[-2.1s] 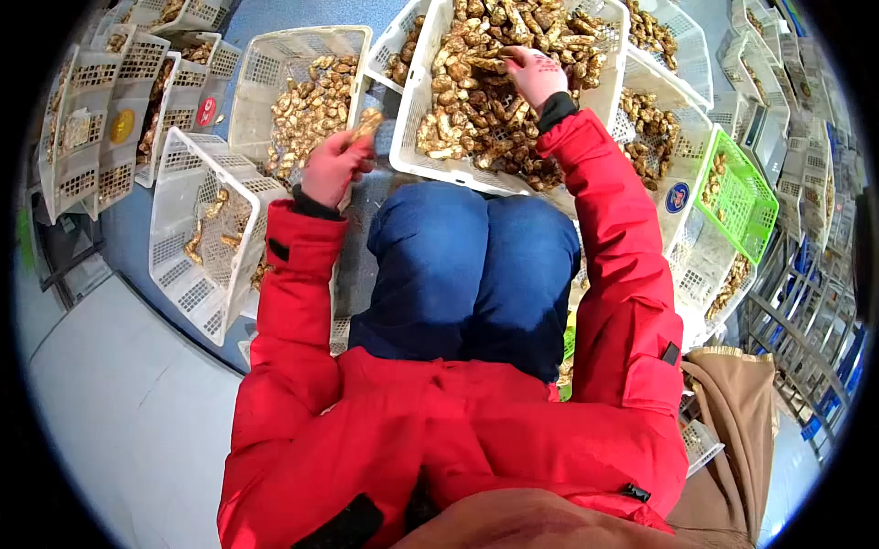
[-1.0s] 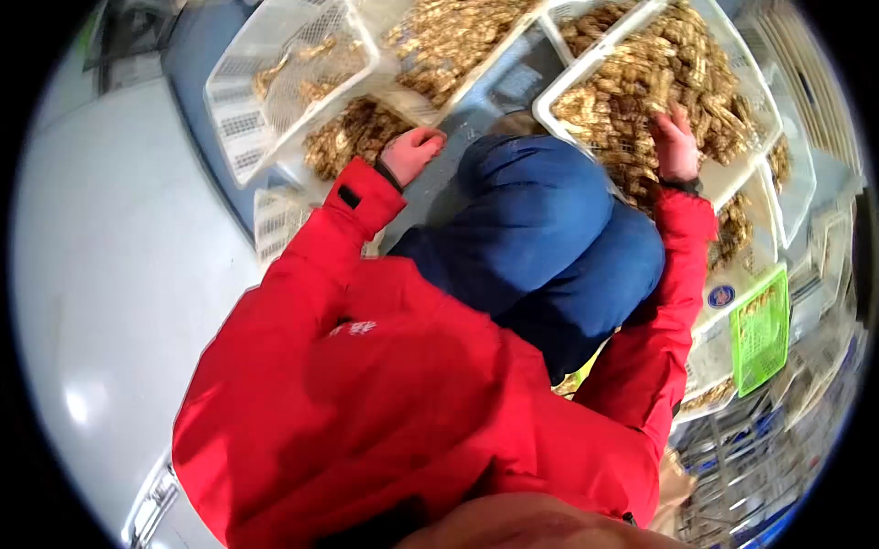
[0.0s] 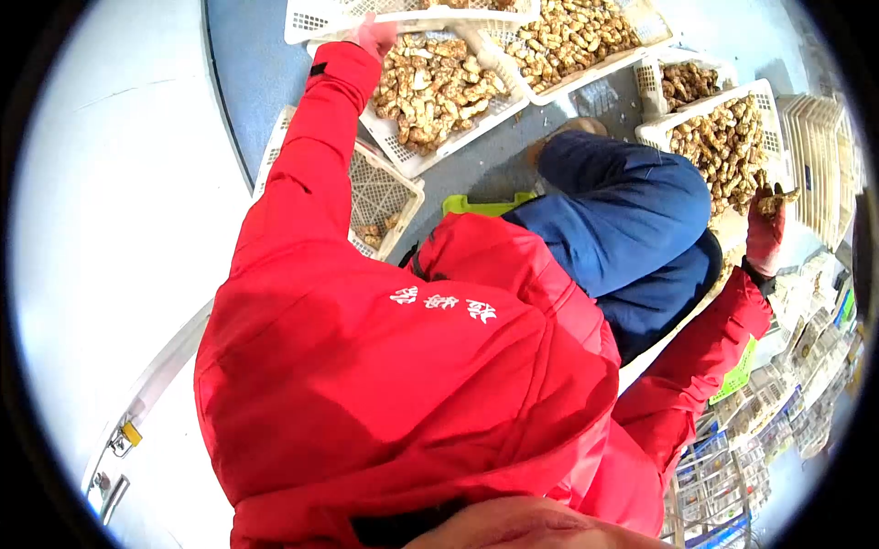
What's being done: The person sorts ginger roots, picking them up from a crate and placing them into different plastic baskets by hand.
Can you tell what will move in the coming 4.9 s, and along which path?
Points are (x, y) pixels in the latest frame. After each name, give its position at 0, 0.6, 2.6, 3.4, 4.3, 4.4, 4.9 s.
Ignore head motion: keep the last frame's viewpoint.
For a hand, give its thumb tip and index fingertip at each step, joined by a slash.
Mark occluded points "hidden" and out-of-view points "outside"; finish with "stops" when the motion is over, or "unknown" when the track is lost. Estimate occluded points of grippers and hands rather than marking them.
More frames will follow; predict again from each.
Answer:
nearly empty white basket: (409, 11) outside outside stops
brown knobby root: (776, 200) (772, 254) (569, 76) hidden hidden hidden hidden
mottled tan root: hidden hidden hidden (758, 208) (733, 117) (733, 112) (591, 112)
stubby brown root: hidden hidden hidden hidden hidden (734, 146) (774, 187)
left hand: (365, 17)/(378, 21) (437, 51)/(437, 41) (530, 68)/(568, 69) (651, 83)/(655, 94) (734, 128)/(723, 128) (733, 120)/(723, 122) (592, 123)/(594, 121)
right hand: (782, 207)/(774, 186) (780, 262)/(774, 244) (576, 98)/(585, 64) (755, 214)/(762, 206) (733, 154)/(734, 147) (734, 158)/(735, 150) (788, 193)/(777, 171)

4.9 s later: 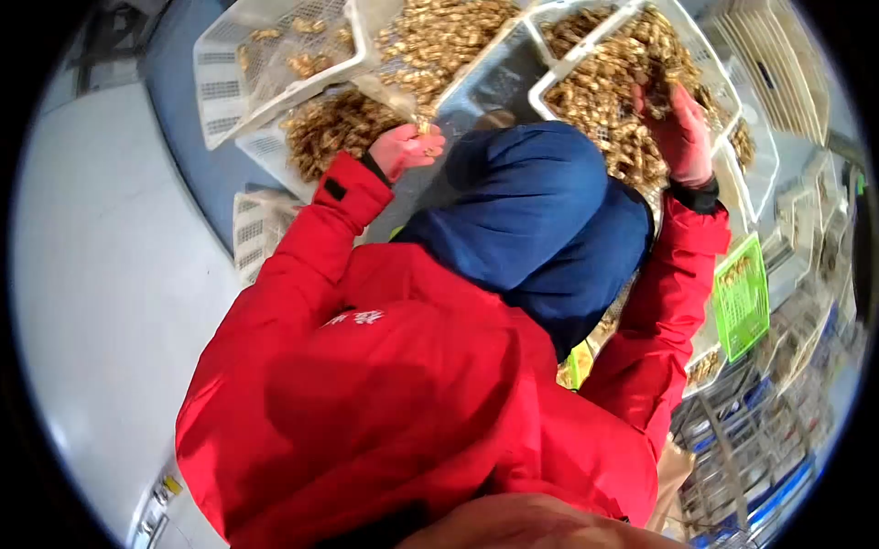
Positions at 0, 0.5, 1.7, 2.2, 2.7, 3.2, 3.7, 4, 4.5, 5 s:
stubby brown root: (657, 96) (549, 53) (409, 88) hidden hidden hidden hidden hidden hidden hidden
long pale root with brown tip: hidden hidden hidden (658, 88) (671, 58) (656, 32) hidden hidden hidden hidden
left hand: (423, 137)/(435, 131) (384, 144)/(393, 127) (387, 74)/(409, 78) (472, 44)/(476, 40) (643, 62)/(648, 35) (623, 44)/outside (578, 33)/(575, 12) (567, 24)/outside (468, 50)/(466, 39) (390, 144)/(384, 146)
right hand: (679, 93)/(654, 74) (565, 73)/(561, 48) (658, 95)/(658, 87) (672, 86)/(662, 79) (730, 70)/(683, 50) (694, 60)/(686, 40) (669, 68)/(663, 57) (662, 65)/(657, 55) (659, 63)/(653, 53) (655, 64)/(650, 54)

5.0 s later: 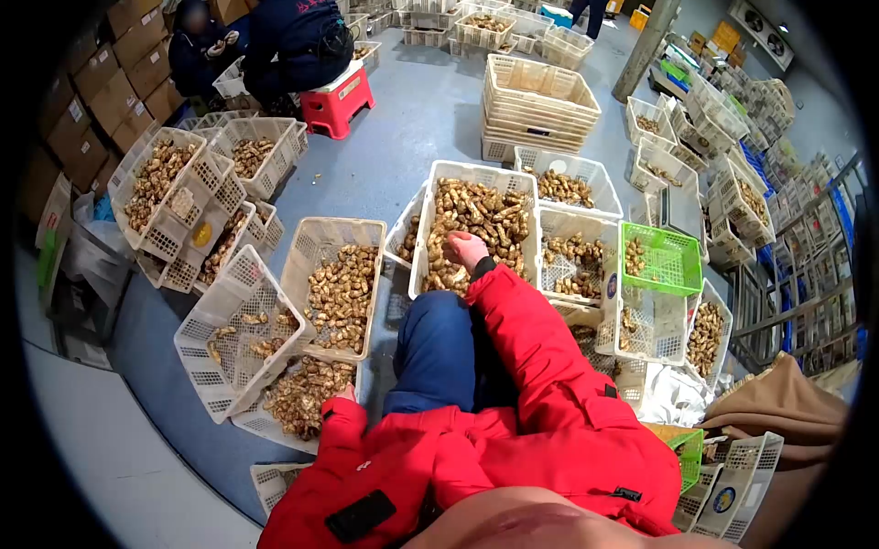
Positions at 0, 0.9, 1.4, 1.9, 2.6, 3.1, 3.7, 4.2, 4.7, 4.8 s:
large white crate of roots: (477, 229) (477, 229) (477, 229) (477, 229) (477, 229) (477, 229) (477, 229) (474, 234) (476, 252) (477, 253)
left hand: (352, 388)/(349, 392) (354, 380)/(355, 387) (352, 377)/(357, 386) (356, 380)/(360, 386) (357, 382)/(360, 388) (360, 384)/(359, 389) (358, 383)/(359, 390) (351, 381)/(354, 385) (402, 264)/(405, 250) (403, 258)/(407, 250)
right hand: (449, 236)/(446, 232) (450, 237)/(445, 232) (450, 235)/(445, 233) (449, 235)/(445, 233) (446, 233)/(441, 233) (451, 234)/(444, 232) (451, 234)/(445, 232) (533, 228)/(533, 227) (526, 275)/(530, 279) (525, 275)/(529, 277)

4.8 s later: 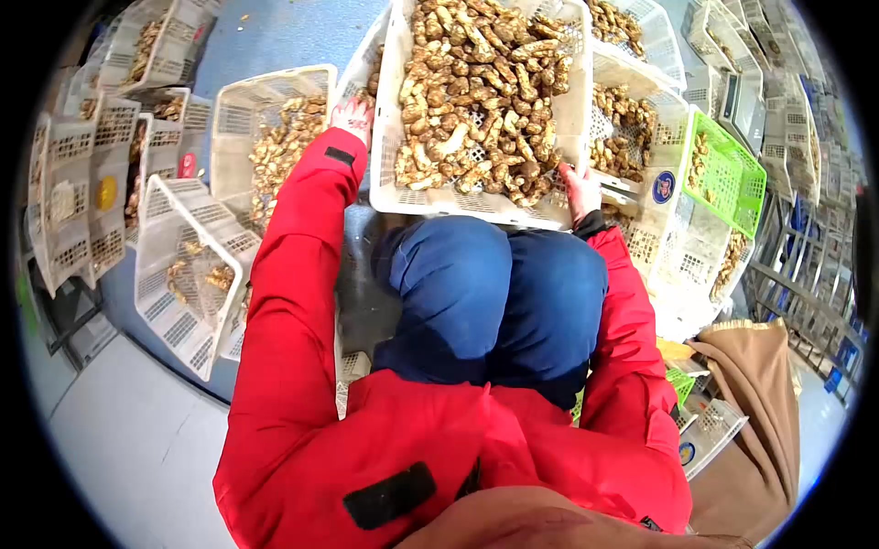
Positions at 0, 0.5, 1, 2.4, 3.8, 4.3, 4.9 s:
small brown-tipped root: hidden hidden hidden hidden (492, 124) (501, 123) (539, 123)
left hand: (367, 122)/(372, 107) (373, 138)/(378, 144) (390, 112)/(390, 107) (392, 123)/(389, 112) (395, 164)/(385, 153) stops
right hand: (563, 165)/(565, 165) (570, 154)/(573, 147) (568, 105)/(568, 101) (578, 99)/(587, 84) (491, 135)/(483, 100) (511, 135)/(497, 101) (552, 139)/(543, 102)

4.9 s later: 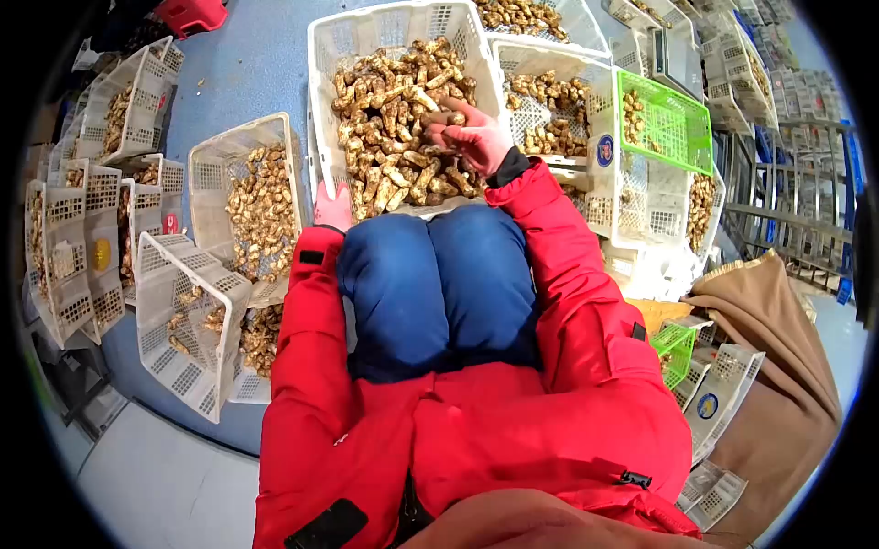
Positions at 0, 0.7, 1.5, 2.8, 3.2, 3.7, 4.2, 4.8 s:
large white crate of roots: (405, 113) (411, 145) stops
small brown-tipped root: (445, 119) (574, 166) (574, 204) (368, 144) (265, 321) hidden hidden hidden
brown knobby root: hidden hidden hidden hidden (441, 132) (413, 130) (544, 146) hidden
left hand: (344, 184)/(336, 181) (342, 184)/(334, 184) (345, 183)/(338, 184) (368, 155)/(369, 138) (268, 320)/(264, 316) (347, 164)/(353, 152) (363, 185)/(367, 171) (367, 189)/(370, 177)
right hand: (456, 128)/(447, 101) (579, 174)/(576, 152) (592, 195)/(578, 176) (385, 135)/(371, 119) (443, 133)/(445, 118) (428, 132)/(409, 101) (531, 156)/(535, 133) (424, 137)/(417, 122)

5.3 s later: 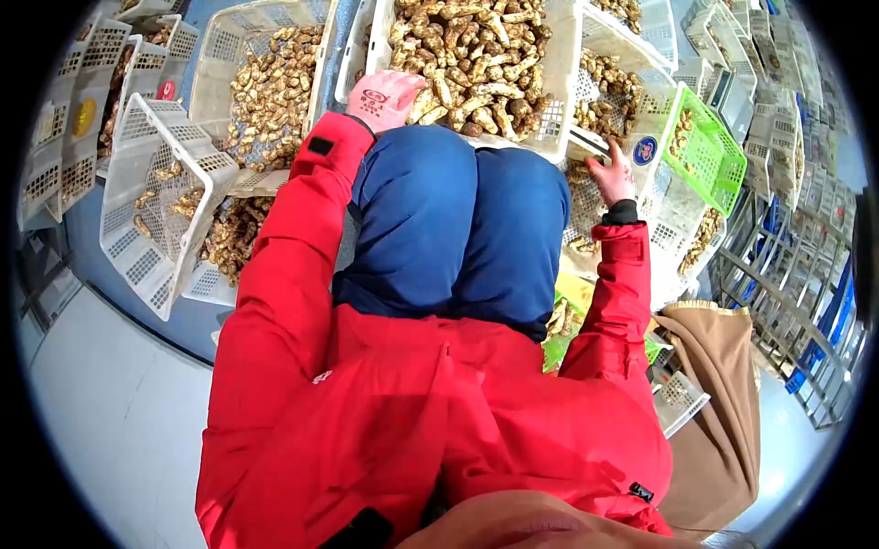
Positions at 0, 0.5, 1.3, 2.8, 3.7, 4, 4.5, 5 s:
stubby tan root: hidden (469, 62) (601, 115) (599, 119) (602, 123) hidden hidden hidden
stubby brown root: hidden hidden hidden hidden hidden hidden (460, 59) (570, 96)
right hand: (591, 149)/(602, 130) (472, 68)/(471, 50) (588, 122)/(602, 109) (594, 123)/(595, 121) (600, 133)/(598, 129) (598, 146)/(597, 134) (464, 67)/(462, 50) (578, 110)/(570, 83)

